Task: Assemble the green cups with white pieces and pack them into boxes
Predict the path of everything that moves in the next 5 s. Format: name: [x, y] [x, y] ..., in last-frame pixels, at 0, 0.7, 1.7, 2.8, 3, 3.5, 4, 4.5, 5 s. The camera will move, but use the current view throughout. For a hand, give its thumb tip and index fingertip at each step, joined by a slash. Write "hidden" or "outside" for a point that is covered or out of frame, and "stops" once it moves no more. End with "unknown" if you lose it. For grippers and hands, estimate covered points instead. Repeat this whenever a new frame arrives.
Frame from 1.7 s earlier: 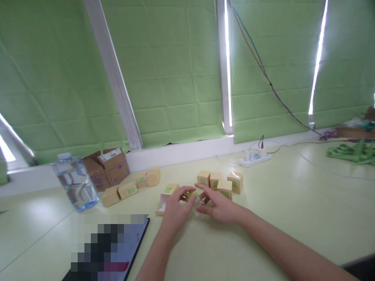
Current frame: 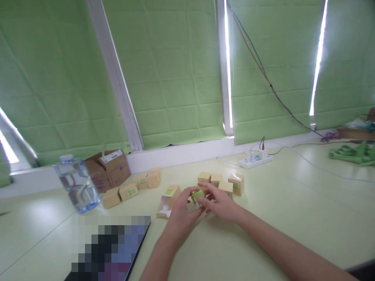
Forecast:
small tan box with green label: [169, 199] [169, 199] [184, 203] [186, 199] [185, 201] [189, 202] [194, 206] [198, 208] [202, 209]
clear cup with yellow print: [193, 205] [200, 208] [201, 214] [201, 212] [199, 218] [201, 211] [201, 207] hidden hidden
left hand: [204, 206]/[201, 191] [197, 201]/[192, 184] [170, 208]/[178, 195] [177, 189]/[172, 180] [182, 189]/[176, 179] [190, 194]/[184, 182] [190, 193]/[187, 183] [193, 195]/[191, 182] [194, 195]/[192, 181]
right hand: [200, 199]/[198, 185] [198, 203]/[197, 188] [197, 215]/[196, 195] [197, 210]/[199, 200] [196, 217]/[199, 207] [197, 212]/[196, 199] [197, 207]/[198, 193] [200, 203]/[198, 185] [199, 202]/[199, 188]

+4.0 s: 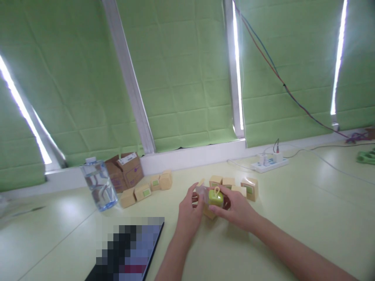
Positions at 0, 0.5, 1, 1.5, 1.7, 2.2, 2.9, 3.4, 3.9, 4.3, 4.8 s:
small tan box with green label: [207, 208] [212, 210] [216, 211] [212, 210] [212, 210] [212, 212] [212, 210] [212, 210] [211, 210] [213, 208] [204, 193]
left hand: [204, 195]/[199, 184] [206, 197]/[204, 184] [207, 197]/[204, 183] [209, 198]/[204, 185] [208, 197]/[202, 185] [204, 198]/[208, 198] [208, 198]/[209, 197] [207, 198]/[211, 198] [207, 200]/[209, 199] [204, 195]/[207, 197] [216, 210]/[214, 228]
right hand: [211, 209]/[211, 195] [213, 205]/[211, 187] [213, 204]/[212, 190] [214, 204]/[208, 194] [214, 206]/[209, 193] [213, 202]/[212, 202] [215, 199]/[211, 197] [216, 198]/[212, 198] [215, 198]/[212, 196] [214, 198]/[210, 196] [216, 201]/[225, 221]

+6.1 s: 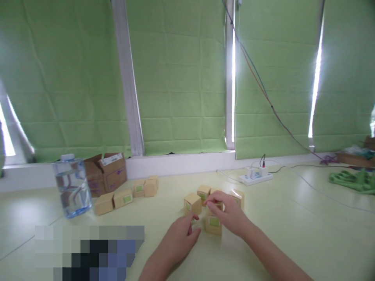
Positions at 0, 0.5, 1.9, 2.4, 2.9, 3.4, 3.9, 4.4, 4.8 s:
small tan box with green label: [214, 222] [200, 220] [190, 209] [192, 210] [196, 211] [200, 214] [169, 200] [174, 206] [173, 202]
green cup lid: hidden hidden hidden hidden hidden hidden [211, 205] [205, 213] [208, 204]
clear cup with yellow print: hidden hidden hidden hidden hidden hidden [205, 211] [201, 221] [199, 228]
right hand: [208, 204]/[206, 207] [200, 213]/[200, 211] [209, 217]/[201, 202] [210, 202]/[203, 205] [203, 207]/[200, 219] [204, 210]/[200, 216] [211, 196]/[213, 203] [204, 202]/[207, 209] [211, 195]/[211, 202]

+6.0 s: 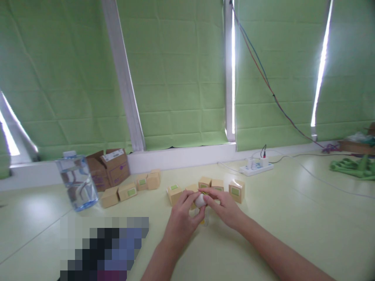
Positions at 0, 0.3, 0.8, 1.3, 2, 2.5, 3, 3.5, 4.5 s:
green cup lid: [204, 196] [204, 197] [200, 195] [200, 196] [201, 197] [200, 203] [202, 202] [203, 203] [213, 203]
white cylindrical piece: [200, 201] [199, 200] [186, 194] [186, 203] [187, 206] [188, 207] [189, 208] [188, 207] [184, 208]
left hand: [202, 206]/[204, 196] [200, 205]/[201, 198] [191, 196]/[185, 188] [198, 199]/[198, 197] [201, 203]/[200, 200] [199, 206]/[200, 203] [198, 206]/[199, 203] [198, 207]/[198, 206] [187, 208]/[189, 208]
right hand: [204, 197]/[198, 191] [205, 195]/[196, 192] [203, 200]/[199, 186] [203, 205]/[200, 186] [205, 199]/[204, 198] [205, 203]/[206, 200] [208, 205]/[201, 193] [202, 214]/[198, 197] [213, 208]/[215, 205]

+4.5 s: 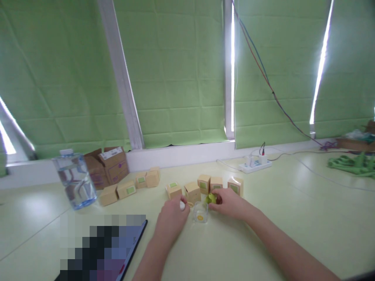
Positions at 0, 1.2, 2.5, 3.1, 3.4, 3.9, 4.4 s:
white cylindrical piece: [182, 205] [189, 217] stops
left hand: [186, 205]/[187, 205] [192, 197]/[186, 180] [197, 200]/[196, 183] [196, 201]/[195, 183] [198, 202]/[199, 185] [195, 200]/[199, 184] [188, 196]/[186, 188]
right hand: [211, 205]/[213, 202] [210, 192]/[208, 194] [216, 188]/[206, 181] [208, 191]/[206, 194] [207, 193]/[198, 187] [211, 183]/[209, 185] [213, 180]/[211, 183]

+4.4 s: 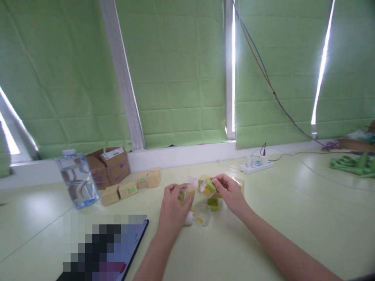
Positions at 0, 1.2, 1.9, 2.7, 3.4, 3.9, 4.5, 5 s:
green cup lid: [210, 186] [210, 184] [202, 191] [207, 191] stops
clear cup with yellow print: [204, 190] [198, 208] hidden hidden [196, 210] [196, 210] hidden hidden
white cylindrical piece: hidden [205, 189] [198, 194] [201, 195] [200, 198] [200, 197] stops
left hand: [189, 196]/[187, 188] [208, 214]/[202, 208] [200, 199]/[199, 187] [203, 201]/[205, 189] [202, 202]/[205, 192] [203, 201]/[204, 190] [205, 200]/[204, 186] [203, 200]/[204, 191]
right hand: [214, 180]/[212, 183] [214, 180]/[214, 183] [207, 191]/[203, 184] [206, 196]/[203, 184] [206, 195]/[199, 188] [207, 193]/[198, 186] [207, 194]/[201, 182] [208, 194]/[201, 186]

